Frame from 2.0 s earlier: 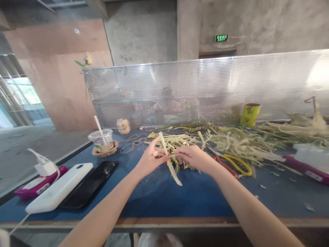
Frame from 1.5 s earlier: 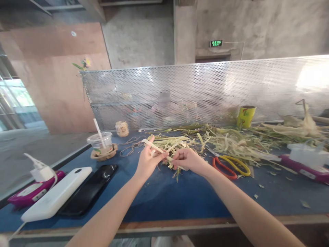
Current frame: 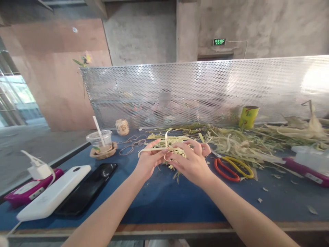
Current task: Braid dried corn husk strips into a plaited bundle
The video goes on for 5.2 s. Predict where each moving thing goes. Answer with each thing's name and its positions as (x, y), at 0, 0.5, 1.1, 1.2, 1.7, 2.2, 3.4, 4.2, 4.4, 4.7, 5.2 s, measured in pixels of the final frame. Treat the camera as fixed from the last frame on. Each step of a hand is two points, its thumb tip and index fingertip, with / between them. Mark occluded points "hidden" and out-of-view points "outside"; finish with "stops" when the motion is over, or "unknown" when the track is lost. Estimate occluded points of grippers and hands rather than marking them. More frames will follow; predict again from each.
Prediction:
pale corn husk braid: (168, 150) (167, 151) (170, 156) (169, 156) (169, 153) (171, 159) (174, 157) (175, 159) stops
left hand: (169, 150)/(160, 138) (166, 150)/(154, 132) (171, 158)/(162, 136) (171, 158)/(160, 135) (170, 154)/(158, 136) (177, 164)/(159, 137) (177, 162)/(163, 140) (179, 166)/(167, 143) (180, 171)/(168, 144) (176, 157)/(168, 142) (178, 161)/(180, 147)
right hand: (173, 158)/(172, 159) (178, 154)/(180, 159) (175, 157)/(177, 158) (175, 157)/(177, 157) (175, 156)/(178, 145) (176, 157)/(171, 150) (175, 157)/(174, 142) (175, 157)/(172, 151) (175, 159)/(171, 151) (176, 159)/(174, 154) (176, 159)/(175, 158)

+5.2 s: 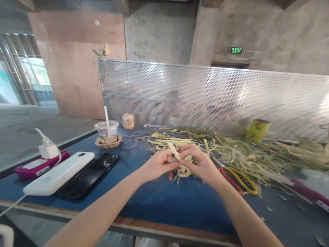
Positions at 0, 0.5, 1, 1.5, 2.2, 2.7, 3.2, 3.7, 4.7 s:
pale corn husk braid: (179, 161) (179, 165) (176, 165) (174, 165) (176, 163) (176, 161) (178, 161) (181, 159) (178, 152)
left hand: (182, 163)/(185, 149) (178, 165)/(177, 146) (174, 167)/(176, 147) (176, 166)/(176, 148) (180, 165)/(181, 156) (183, 166)/(184, 154) (180, 161)/(181, 154) (180, 161)/(181, 156) (173, 149)/(174, 144)
right hand: (180, 161)/(179, 160) (181, 163)/(179, 166) (175, 170)/(178, 172) (176, 170)/(176, 172) (180, 169)/(169, 152) (181, 170)/(170, 150) (178, 165)/(175, 143) (177, 163)/(182, 137) (183, 160)/(179, 148)

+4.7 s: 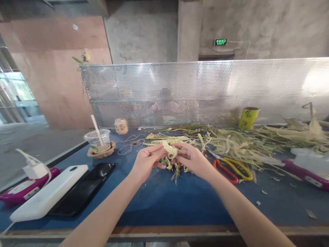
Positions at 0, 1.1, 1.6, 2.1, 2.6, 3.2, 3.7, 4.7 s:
pale corn husk braid: (171, 152) (169, 155) (169, 155) (170, 159) (174, 156) (168, 156) (170, 160) (172, 156)
left hand: (166, 150)/(167, 144) (173, 157)/(161, 138) (172, 156)/(157, 138) (175, 163)/(162, 140) (174, 157)/(162, 138) (165, 149)/(142, 134) (170, 153)/(150, 131) (171, 160)/(155, 136)
right hand: (177, 159)/(172, 148) (172, 157)/(176, 154) (175, 163)/(172, 145) (173, 159)/(170, 158) (180, 145)/(178, 148) (168, 159)/(166, 151) (172, 155)/(171, 159) (176, 150)/(178, 153)

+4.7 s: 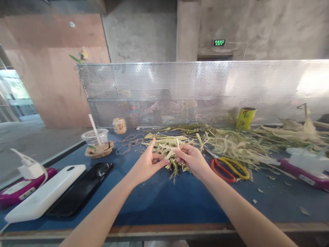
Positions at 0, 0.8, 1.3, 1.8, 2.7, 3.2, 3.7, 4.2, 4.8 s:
left hand: (170, 159)/(154, 136) (172, 161)/(151, 132) (169, 161)/(152, 134) (171, 166)/(155, 131) (170, 158)/(147, 133) (178, 167)/(158, 145) (172, 156)/(144, 132) (175, 155)/(154, 133) (170, 152)/(154, 136)
right hand: (175, 149)/(176, 152) (173, 163)/(171, 144) (181, 164)/(174, 155) (172, 172)/(170, 165) (172, 156)/(176, 155) (175, 151)/(178, 154) (172, 152)/(167, 157) (177, 150)/(175, 155) (168, 162)/(171, 167)

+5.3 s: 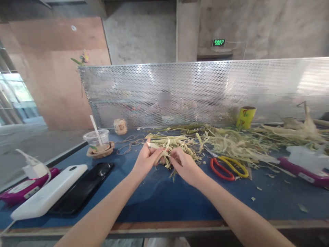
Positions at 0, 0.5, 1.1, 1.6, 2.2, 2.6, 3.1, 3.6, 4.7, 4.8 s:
left hand: (165, 148)/(148, 136) (164, 148)/(142, 132) (169, 161)/(154, 135) (168, 159)/(143, 133) (173, 159)/(157, 137) (172, 157)/(158, 140) (166, 154)/(156, 144) (167, 154)/(149, 133) (163, 151)/(151, 139) (164, 152)/(153, 140)
right hand: (170, 159)/(171, 160) (164, 159)/(163, 159) (168, 154)/(170, 155) (174, 149)/(169, 144) (173, 149)/(166, 152) (175, 149)/(170, 146) (169, 164)/(165, 166) (171, 155)/(170, 154) (174, 156)/(167, 154) (173, 159)/(165, 158)

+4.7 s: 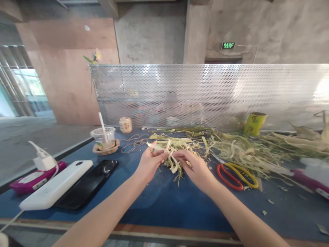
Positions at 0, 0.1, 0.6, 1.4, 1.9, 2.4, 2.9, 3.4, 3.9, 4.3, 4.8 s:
pale corn husk braid: (170, 154) (171, 156) (171, 155) (176, 157) (175, 157) (173, 157) (177, 155) (177, 157) (175, 162) stops
left hand: (170, 153)/(157, 140) (170, 154)/(158, 141) (174, 158)/(161, 144) (179, 161)/(165, 139) (179, 160)/(168, 144) (180, 163)/(168, 146) (178, 157)/(167, 143) (177, 156)/(164, 139) (178, 158)/(166, 144) (177, 160)/(167, 148) (178, 164)/(168, 147)
right hand: (181, 159)/(174, 157) (180, 163)/(171, 160) (174, 167)/(169, 165) (177, 154)/(185, 152) (179, 159)/(181, 164) (180, 162)/(174, 163) (181, 159)/(178, 158) (181, 157)/(188, 161) (181, 161)/(173, 161) (180, 162)/(177, 162) (181, 161)/(184, 166)

